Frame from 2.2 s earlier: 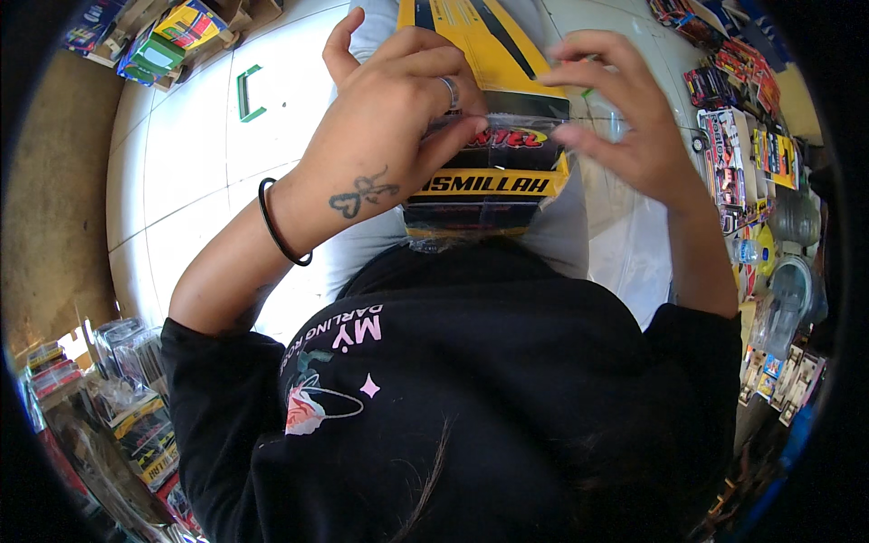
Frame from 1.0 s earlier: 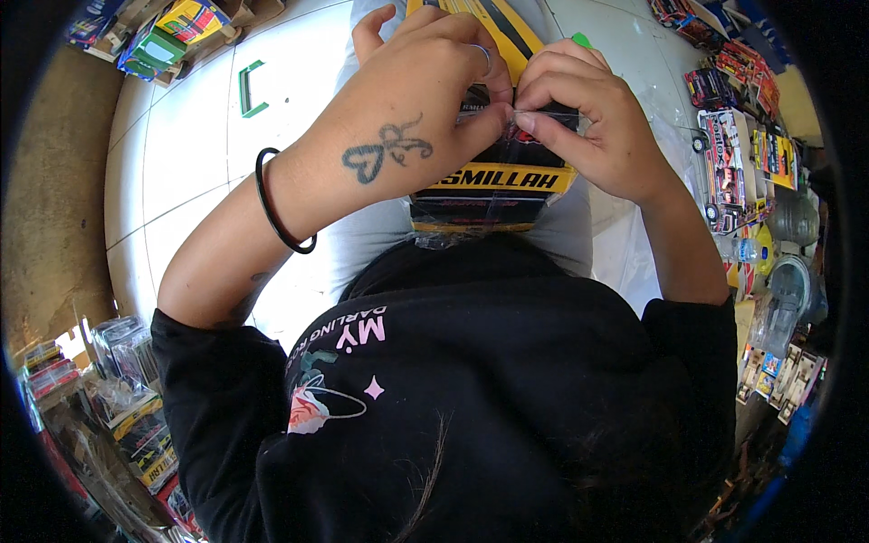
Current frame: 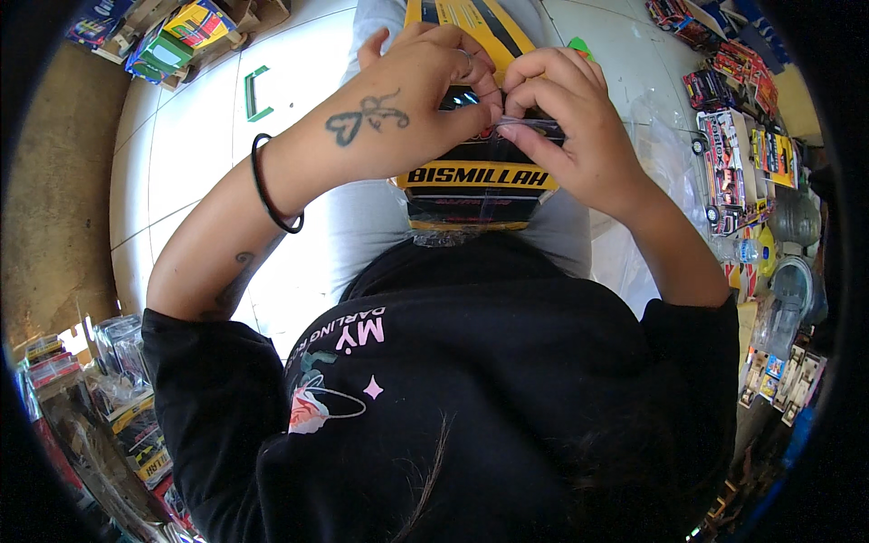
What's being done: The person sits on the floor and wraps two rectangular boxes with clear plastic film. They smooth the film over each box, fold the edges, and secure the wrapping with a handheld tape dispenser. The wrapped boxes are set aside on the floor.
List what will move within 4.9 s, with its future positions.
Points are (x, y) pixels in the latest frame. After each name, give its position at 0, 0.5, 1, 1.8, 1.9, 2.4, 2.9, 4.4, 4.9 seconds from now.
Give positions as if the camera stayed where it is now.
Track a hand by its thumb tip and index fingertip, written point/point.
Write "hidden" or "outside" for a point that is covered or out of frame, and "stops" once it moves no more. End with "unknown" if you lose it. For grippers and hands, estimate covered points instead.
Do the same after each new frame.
yellow toy bus in clear plastic film: (478, 111) (472, 110) (475, 113) (477, 112) (476, 111) (479, 109) (482, 98) (519, 20) (511, 24)
green and orange tape dispenser: (580, 48) (580, 48) (580, 48) (580, 48) (580, 48) (580, 48) (580, 48) (701, 49) (666, 16)
left hand: (476, 111)/(470, 104) (483, 106)/(474, 111) (469, 115)/(471, 103) (453, 122)/(443, 111) (433, 122)/(417, 113) (464, 172)/(499, 123) (425, 191)/(503, 118) (566, 134)/(579, 72) (571, 129)/(576, 71)
right hand: (512, 131)/(524, 116) (517, 128)/(509, 101) (509, 115)/(510, 105) (532, 119)/(546, 118) (531, 119)/(546, 118) (532, 114)/(545, 113) (513, 83)/(473, 90) (725, 79)/(712, 66) (710, 56)/(695, 8)

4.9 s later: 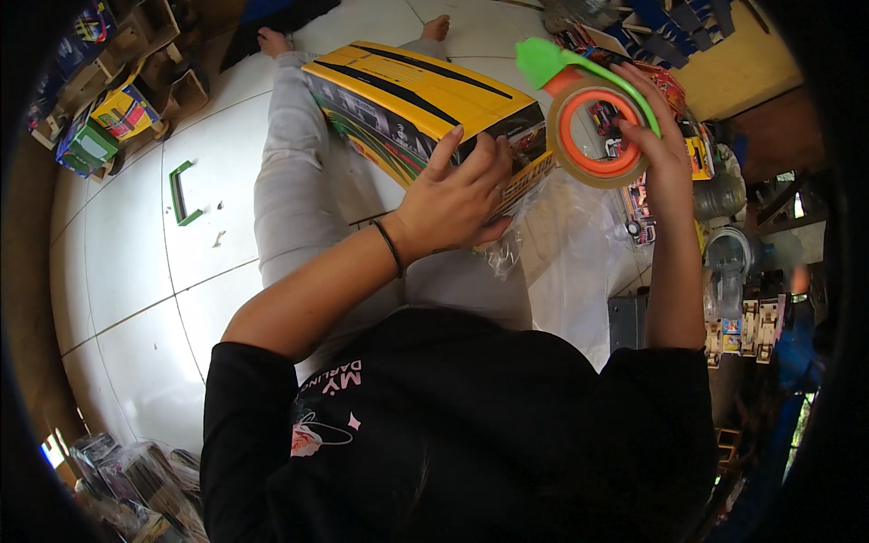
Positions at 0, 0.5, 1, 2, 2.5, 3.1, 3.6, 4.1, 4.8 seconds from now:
yellow toy bus in clear plastic film: (434, 119) (414, 114) (412, 112) (443, 126) (462, 139) (455, 138) (445, 137) (438, 137) (425, 142)
green and orange tape dispenser: (595, 119) (534, 122) (545, 123) (573, 220) (576, 263) (594, 264) (601, 230) (536, 153) (511, 114)
left hand: (497, 215)/(499, 161) (505, 212)/(492, 162) (498, 215)/(490, 169) (490, 215)/(487, 165) (490, 212)/(497, 158) (486, 212)/(526, 191) (472, 230)/(519, 193) (480, 279)/(514, 227) (436, 206)/(462, 112)
right hand: (629, 126)/(616, 77) (573, 115)/(544, 67) (574, 110)/(533, 66) (583, 251)/(583, 200) (576, 297)/(582, 259) (578, 275)/(566, 228) (594, 221)/(586, 198) (542, 147)/(535, 143) (517, 136)/(506, 120)

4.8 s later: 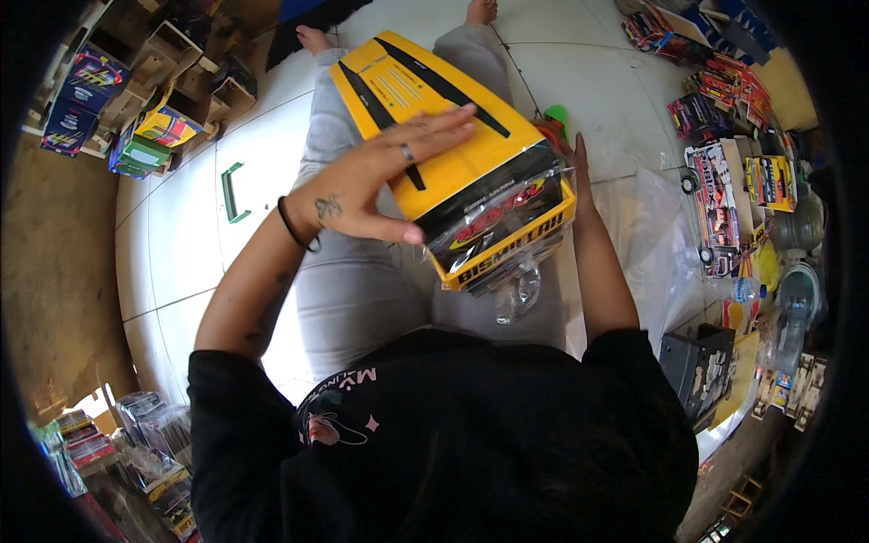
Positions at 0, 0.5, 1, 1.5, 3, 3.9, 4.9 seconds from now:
yellow toy bus in clear plastic film: (455, 156) (467, 153) (479, 100) (503, 84) (493, 79) stops
left hand: (425, 258)/(472, 135) (408, 199)/(511, 118) (376, 120)/(413, 9) (381, 30)/(409, 12) (359, 32)/(385, 22) (363, 36)/(386, 23) (367, 36)/(385, 26)
right hand: (576, 143)/(567, 121) (592, 167)/(546, 148) outside/(530, 14) (576, 258)/(621, 224) (605, 203)/(556, 166) (518, 232)/(517, 181) (456, 280)/(498, 174)

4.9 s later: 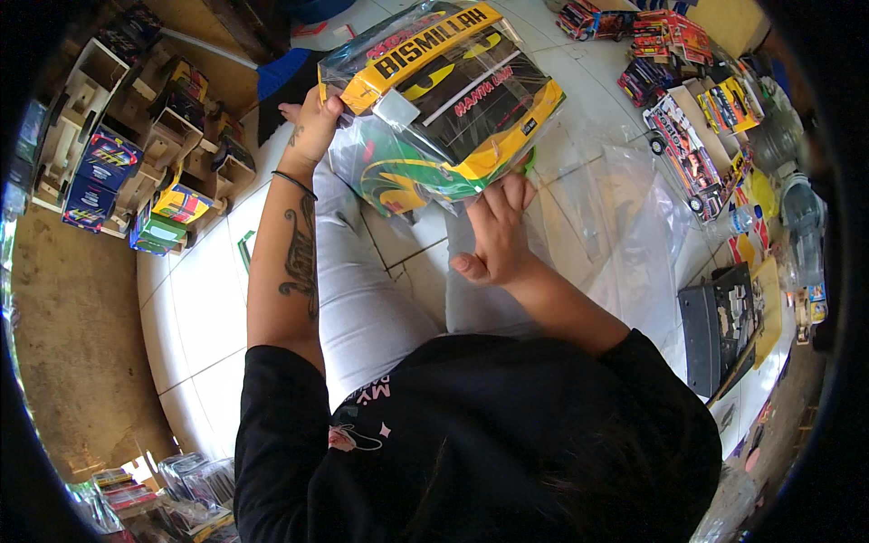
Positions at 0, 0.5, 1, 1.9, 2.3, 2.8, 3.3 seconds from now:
left hand: (336, 97)/(350, 87) (347, 98)/(361, 77) (358, 101)/(364, 86) (351, 83)/(361, 71) (355, 88)/(360, 80) (354, 87)/(363, 77) (351, 77)/(358, 68)
right hand: (442, 259)/(457, 174) (497, 176)/(510, 153) (516, 118)/(545, 106) (518, 182)/(539, 143) (438, 205)/(464, 143) (461, 228)/(477, 145) (515, 225)/(540, 140)

